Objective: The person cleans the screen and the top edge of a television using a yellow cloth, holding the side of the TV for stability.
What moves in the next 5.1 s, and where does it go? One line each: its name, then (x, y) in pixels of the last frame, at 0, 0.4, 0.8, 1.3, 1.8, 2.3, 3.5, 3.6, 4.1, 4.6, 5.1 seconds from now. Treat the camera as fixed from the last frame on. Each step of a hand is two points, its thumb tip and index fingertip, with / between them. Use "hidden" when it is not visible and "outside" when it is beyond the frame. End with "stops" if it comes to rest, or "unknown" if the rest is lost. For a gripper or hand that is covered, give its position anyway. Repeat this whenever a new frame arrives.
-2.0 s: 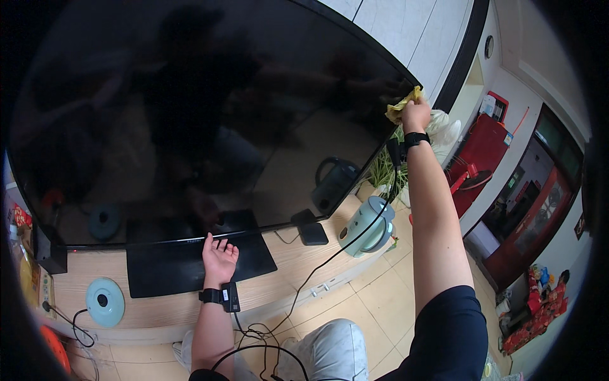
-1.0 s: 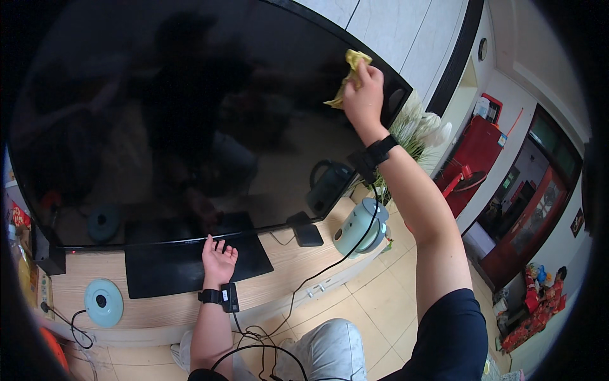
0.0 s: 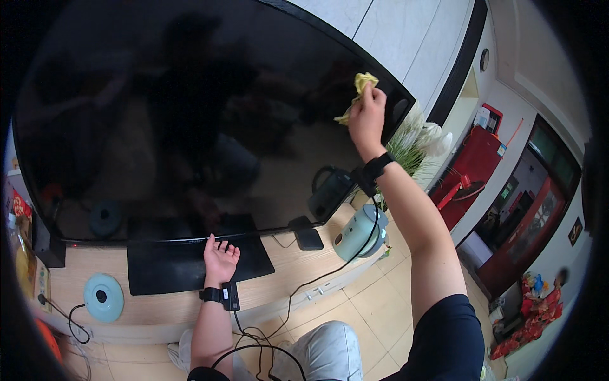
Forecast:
yellow cloth: (360, 93) (334, 113) (304, 63) (314, 64) (250, 39) (168, 171) (305, 315) (305, 314) (279, 311) (279, 296) (287, 267)
left hand: (212, 234)/(221, 237) (210, 235)/(219, 238) (211, 235)/(220, 237) (210, 238)/(219, 238) (181, 247)/(188, 244) (171, 252)/(181, 245) (302, 315)/(297, 305) (304, 315)/(299, 305) (261, 281)/(264, 289) (188, 290)/(202, 303) (86, 355)/(91, 348)
right hand: (359, 104)/(366, 82) (342, 125)/(340, 101) (302, 85)/(309, 58) (313, 85)/(318, 59) (246, 63)/(256, 31) (186, 184)/(166, 171) (311, 316)/(302, 305) (308, 317)/(302, 306) (279, 312)/(275, 305) (280, 296)/(272, 290) (289, 265)/(275, 259)

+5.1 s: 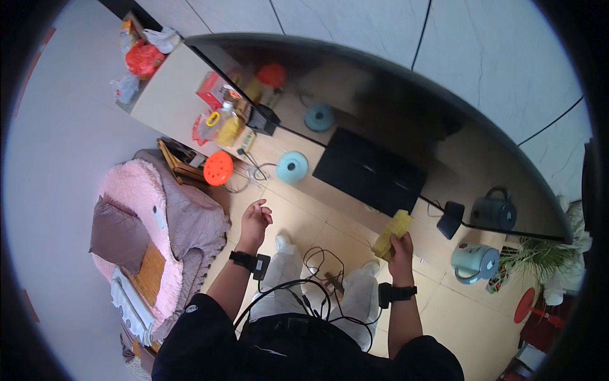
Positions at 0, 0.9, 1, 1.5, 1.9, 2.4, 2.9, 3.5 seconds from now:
yellow cloth: (392, 235) (352, 194) (353, 189) (328, 146) (252, 100) (196, 48) (201, 44) (212, 41)
left hand: (258, 204)/(264, 201) (189, 166)/(204, 169) (186, 158)/(201, 162) (171, 79)/(176, 77) (200, 61)/(201, 55) (206, 64)/(206, 55) (211, 61)/(212, 49) (212, 57)/(212, 46)
right hand: (393, 236)/(393, 225) (351, 196)/(361, 172) (352, 190)/(361, 168) (321, 144)/(334, 128) (253, 105)/(259, 85) (200, 58)/(191, 40) (204, 53)/(198, 37) (212, 50)/(211, 35)

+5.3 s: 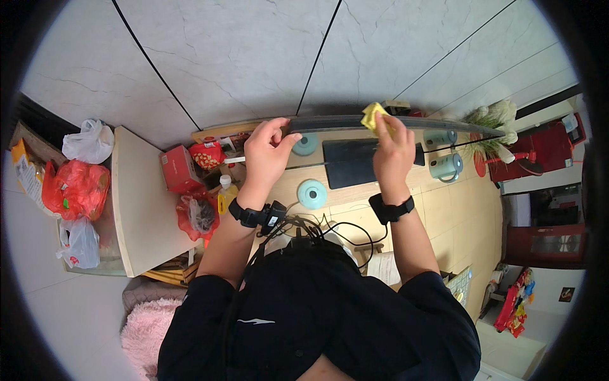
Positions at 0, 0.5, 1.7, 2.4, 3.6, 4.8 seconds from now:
yellow cloth: (375, 119) (294, 118) (343, 116) (399, 121) (375, 115) (447, 127)
left hand: (297, 136)/(286, 122) (284, 135)/(280, 123) (279, 135)/(267, 121) (286, 136)/(273, 122) (274, 134)/(262, 120) (360, 147)/(355, 145)
right hand: (387, 138)/(378, 113) (288, 148)/(289, 116) (338, 142)/(344, 113) (401, 130)/(405, 117) (375, 138)/(380, 113) (443, 140)/(452, 122)

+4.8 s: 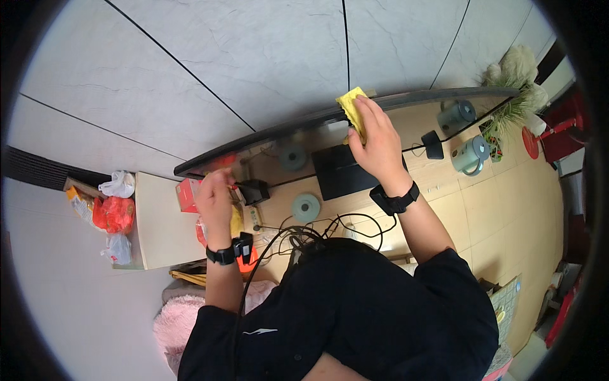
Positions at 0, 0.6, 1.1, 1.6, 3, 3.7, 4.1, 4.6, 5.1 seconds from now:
yellow cloth: (354, 110) (359, 115) (361, 117) (361, 118) (360, 118) (353, 107) (352, 106) (305, 117) (309, 119)
left hand: (219, 174)/(224, 172) (334, 132)/(342, 124) (330, 131)/(339, 123) (329, 131)/(338, 123) (327, 129)/(336, 122) (332, 134)/(338, 125) (254, 148)/(249, 135) (239, 151)/(235, 144) (241, 152)/(236, 144)
right hand: (356, 130)/(359, 101) (378, 124)/(378, 101) (496, 366)/(502, 354) (495, 379)/(504, 369) (524, 366)/(526, 360) (359, 124)/(359, 105) (352, 122)/(356, 100) (300, 134)/(303, 110) (318, 126)/(317, 109)

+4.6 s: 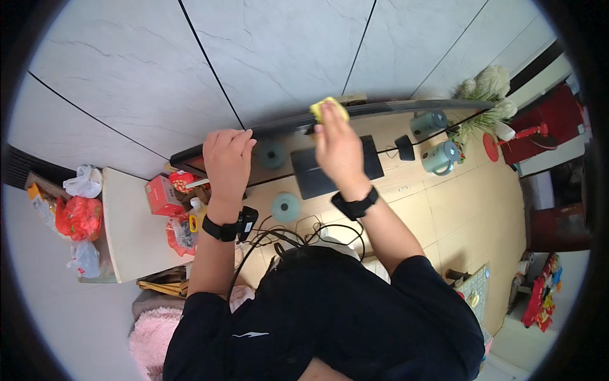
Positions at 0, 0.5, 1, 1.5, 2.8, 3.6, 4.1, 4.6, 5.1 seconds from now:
yellow cloth: (326, 111) (329, 114) (364, 109) (234, 132) (340, 109) (346, 109) (413, 104) (362, 105) (393, 102)
left hand: (251, 141)/(248, 133) (254, 142)/(250, 133) (225, 149)/(221, 140) (221, 151)/(218, 146) (215, 151)/(213, 146) (210, 155)/(207, 152) (215, 151)/(213, 149) (213, 151)/(212, 148) (203, 148)/(198, 147)
right hand: (320, 128)/(326, 104) (338, 121)/(338, 105) (374, 108)/(375, 96) (237, 154)/(231, 132) (346, 113)/(349, 102) (342, 118)/(344, 105) (421, 105)/(422, 96) (358, 111)/(364, 99) (397, 106)/(398, 99)

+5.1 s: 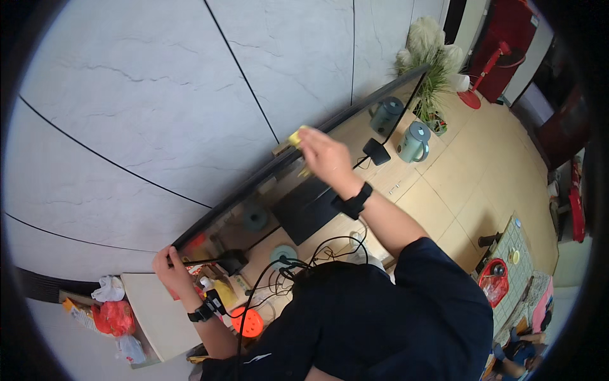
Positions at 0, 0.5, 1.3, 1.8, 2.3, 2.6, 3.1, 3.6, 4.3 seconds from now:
yellow cloth: (299, 142) (382, 87) (337, 116) (406, 76) (362, 101) (407, 75) (360, 102) (353, 106) (416, 68)
left hand: (172, 250)/(169, 249) (167, 249)/(165, 251) (220, 211)/(215, 208) (222, 212)/(217, 210) (217, 218)/(212, 215) (216, 216)/(211, 214) (217, 216)/(211, 214) (220, 210)/(215, 211) (207, 219)/(202, 225)
right hand: (304, 143)/(303, 135) (388, 84)/(386, 81) (339, 126)/(336, 117) (411, 73)/(408, 69) (365, 106)/(362, 100) (412, 74)/(409, 71) (361, 109)/(358, 102) (356, 112)/(353, 106) (420, 65)/(417, 64)

